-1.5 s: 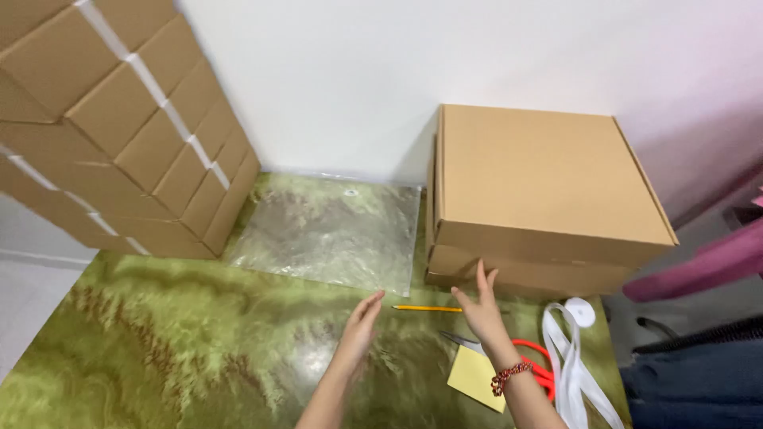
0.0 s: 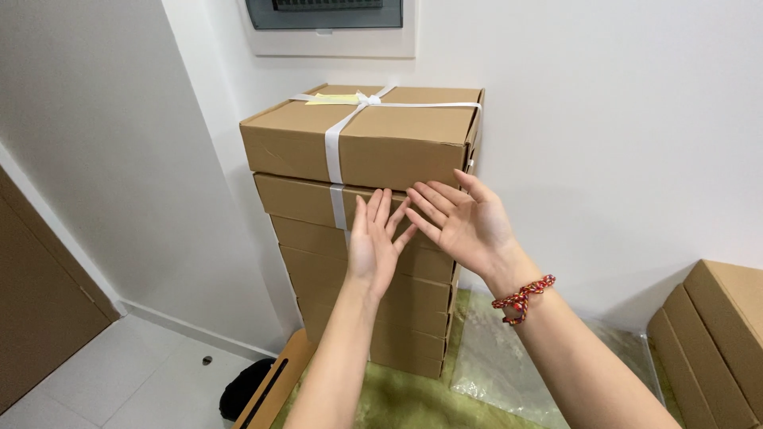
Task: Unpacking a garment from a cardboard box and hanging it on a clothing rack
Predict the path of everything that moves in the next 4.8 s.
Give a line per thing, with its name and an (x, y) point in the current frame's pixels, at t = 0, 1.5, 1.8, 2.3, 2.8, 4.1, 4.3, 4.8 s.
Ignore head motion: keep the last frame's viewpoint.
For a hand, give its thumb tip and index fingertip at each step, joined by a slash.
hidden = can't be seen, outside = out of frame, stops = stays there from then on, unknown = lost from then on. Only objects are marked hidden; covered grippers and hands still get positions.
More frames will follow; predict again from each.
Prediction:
flat brown cardboard box: (364, 133) (480, 222) (618, 383) outside outside outside stops
white satin ribbon length: (365, 102) (462, 170) (594, 338) outside outside outside outside outside
yellow handwritten sticky note: (334, 99) (374, 159) (502, 338) outside outside outside stops
left hand: (356, 195)/(380, 188) (254, 327)/(306, 284) outside/(392, 397) outside outside outside outside outside
right hand: (456, 171)/(428, 186) (699, 267)/(640, 234) outside outside outside outside outside outside

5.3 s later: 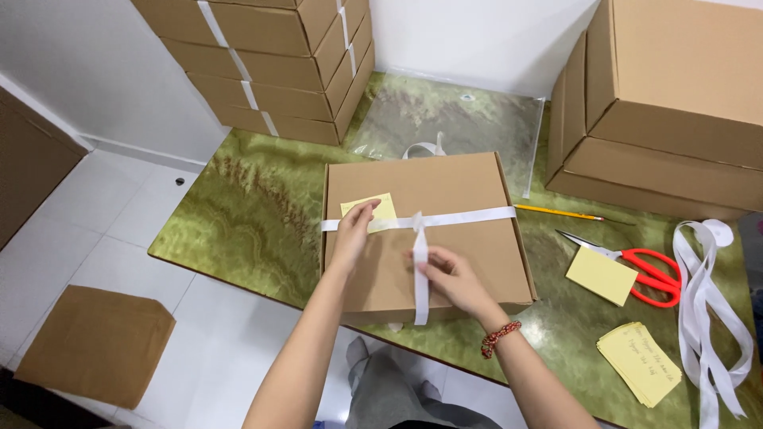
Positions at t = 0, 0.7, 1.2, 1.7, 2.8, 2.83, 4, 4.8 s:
yellow handwritten sticky note: (371, 212) (371, 212) (372, 217) (370, 215) (630, 351) (638, 360) (667, 362) (646, 365)
left hand: (370, 206)/(378, 199) (344, 240)/(343, 229) (349, 212)/(344, 209) (346, 203)/(343, 205) (604, 314)/(603, 299) (606, 319)/(606, 305) (615, 363)/(635, 348) (587, 273)/(593, 262)
right hand: (415, 266)/(405, 252) (411, 257)/(405, 251) (432, 239)/(434, 217) (433, 230)/(441, 215) (658, 369)/(656, 371) (665, 377)/(661, 379) (639, 362)/(664, 350) outside

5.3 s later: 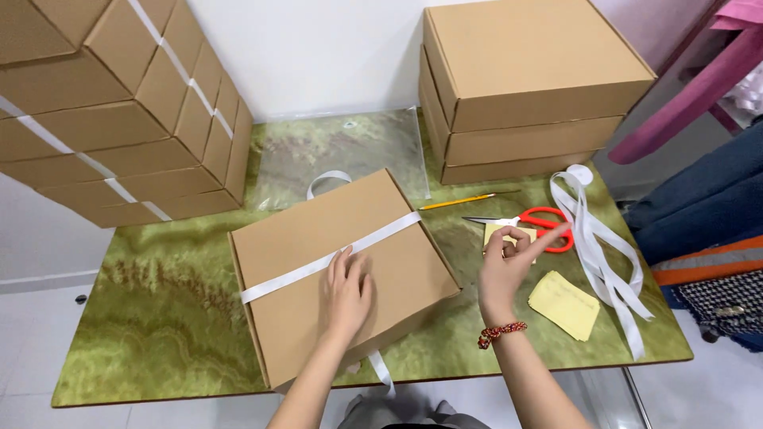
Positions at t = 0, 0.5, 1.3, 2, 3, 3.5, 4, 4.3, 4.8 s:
flat brown cardboard box: (340, 274) (327, 273) (342, 277) (324, 277) (327, 258) (325, 259) (312, 274) (330, 242) (305, 258)
white satin ribbon length: (331, 260) (331, 260) (348, 251) (341, 237) (326, 212) (280, 236) (225, 283) (183, 264) (10, 251)
left hand: (367, 278)/(365, 259) (290, 288)/(274, 267) (280, 273)/(275, 279) (247, 269)/(250, 251) (226, 222)/(228, 228) (213, 254)/(219, 257) (210, 274)/(222, 275) (129, 241)/(145, 237) outside
right hand: (496, 237)/(566, 224) (405, 248)/(427, 226) (433, 243)/(437, 255) (394, 220)/(408, 208) (376, 170)/(380, 167) (383, 183)/(396, 214) (395, 241)/(392, 248) (413, 208)/(412, 221) (400, 223)/(397, 234)

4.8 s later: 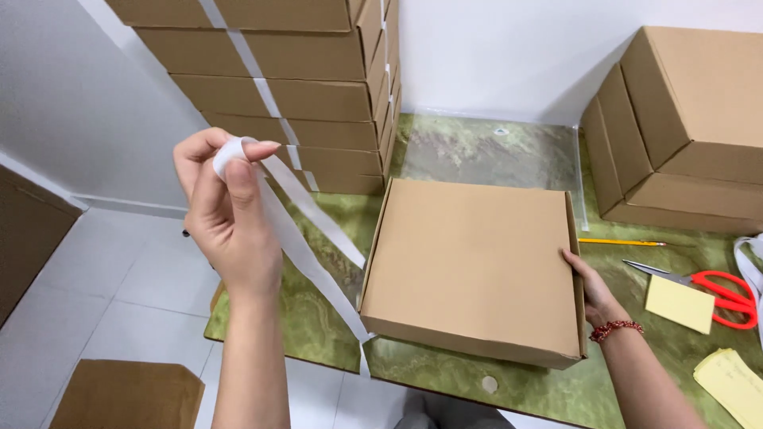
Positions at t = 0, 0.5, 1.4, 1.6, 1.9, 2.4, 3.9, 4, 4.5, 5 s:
flat brown cardboard box: (475, 268) (468, 290) (573, 357) (577, 390) (554, 390) stops
white satin ribbon length: (284, 214) (278, 424) outside outside outside outside outside outside outside outside
left hand: (233, 162)/(272, 149) (209, 390)/(257, 333) outside outside outside outside outside outside outside outside
right hand: (563, 252)/(548, 261) (544, 254)/(532, 260) (594, 289)/(574, 291) (589, 298)/(573, 295) (590, 273)/(566, 267) outside outside outside outside outside

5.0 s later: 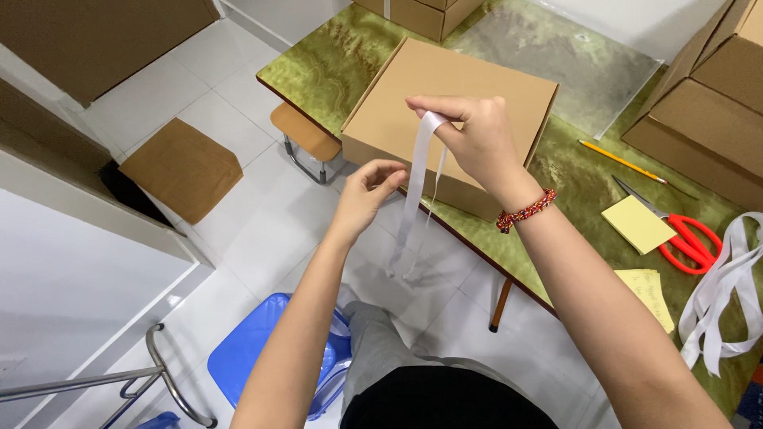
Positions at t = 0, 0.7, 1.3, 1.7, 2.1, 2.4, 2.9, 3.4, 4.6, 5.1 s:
white satin ribbon length: (420, 167) (424, 167) (429, 156) (417, 191) (418, 178) (411, 178) (387, 208) (406, 157) (452, 164) (460, 164)
left hand: (410, 173)/(406, 164) (428, 149)/(420, 127) (439, 156)/(455, 159) (453, 141)/(463, 142) (450, 131)/(461, 124) (439, 137)/(450, 132) (355, 279)/(364, 286) (373, 186)/(359, 157) (434, 171)/(429, 186) (444, 174)/(437, 180)
right hand: (422, 109)/(409, 100) (409, 115)/(400, 101) (467, 134)/(461, 130) (409, 224)/(408, 229) (408, 213)/(409, 240) (404, 209)/(373, 219) (405, 154)/(397, 152) (388, 145)/(380, 148) (448, 119)/(431, 132) (459, 116)/(438, 131)

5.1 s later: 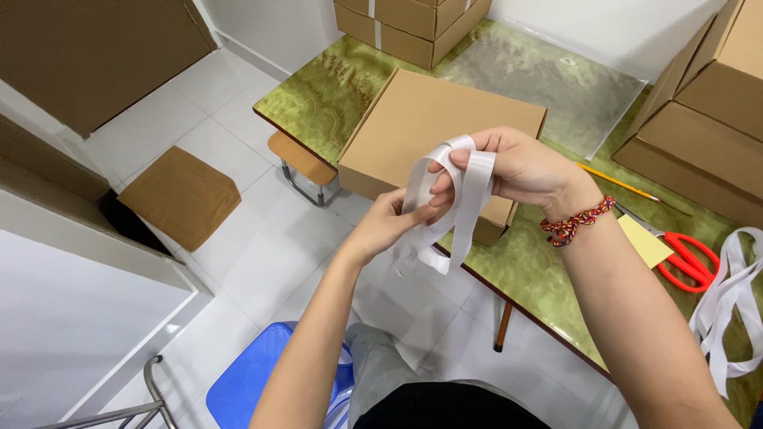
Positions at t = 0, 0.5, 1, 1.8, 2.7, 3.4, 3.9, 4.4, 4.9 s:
white satin ribbon length: (455, 200) (474, 218) (487, 212) (487, 191) (490, 197) (510, 187) (527, 181) (546, 170) (646, 177)
left hand: (441, 209)/(434, 215) (428, 185)/(438, 170) (457, 177)/(466, 170) (440, 219)/(437, 239) (425, 251)/(435, 258) (419, 279)/(415, 297) (417, 277)/(418, 297) (428, 260)/(426, 285) (458, 245)/(463, 267)
right hand: (452, 157)/(432, 171) (459, 170)/(443, 190) (475, 157)/(469, 180) (511, 111)/(488, 121) (538, 106)/(518, 116) (547, 105)/(522, 118) (553, 101)/(524, 110) (608, 90)/(574, 89) (728, 101)/(677, 104)

